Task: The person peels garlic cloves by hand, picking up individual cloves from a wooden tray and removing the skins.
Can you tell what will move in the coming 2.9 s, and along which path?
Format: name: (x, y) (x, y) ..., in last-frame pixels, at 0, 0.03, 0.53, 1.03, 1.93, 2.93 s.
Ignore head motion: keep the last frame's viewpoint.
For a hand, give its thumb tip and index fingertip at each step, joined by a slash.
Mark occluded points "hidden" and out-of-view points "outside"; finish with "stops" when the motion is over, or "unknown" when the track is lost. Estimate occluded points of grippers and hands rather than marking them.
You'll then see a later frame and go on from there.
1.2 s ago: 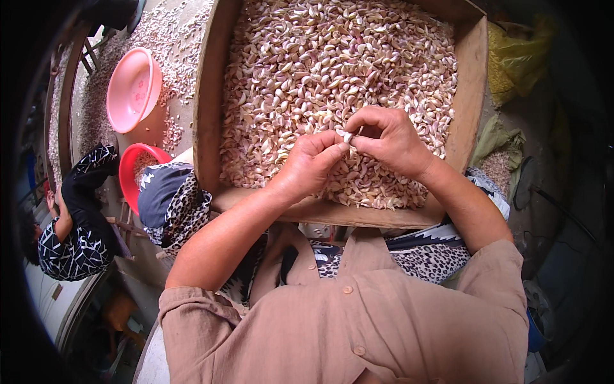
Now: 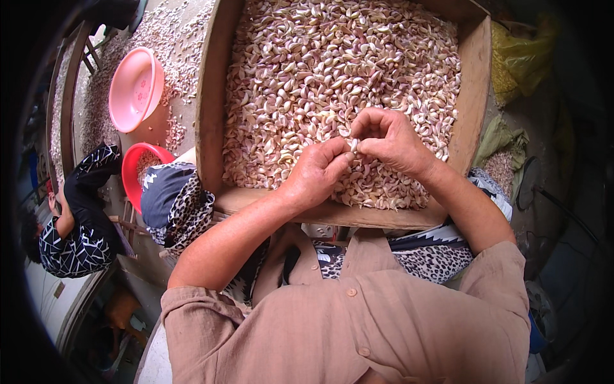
left hand: (352, 156)/(351, 164) (353, 155)/(352, 163) (354, 150)/(359, 160) (355, 146)/(355, 165) (337, 132)/(350, 160) (356, 142)/(351, 175)
right hand: (358, 145)/(356, 141) (358, 145)/(356, 141) (360, 148)/(356, 138) (360, 150)/(356, 135) (347, 166)/(348, 161) (366, 105)/(368, 69)

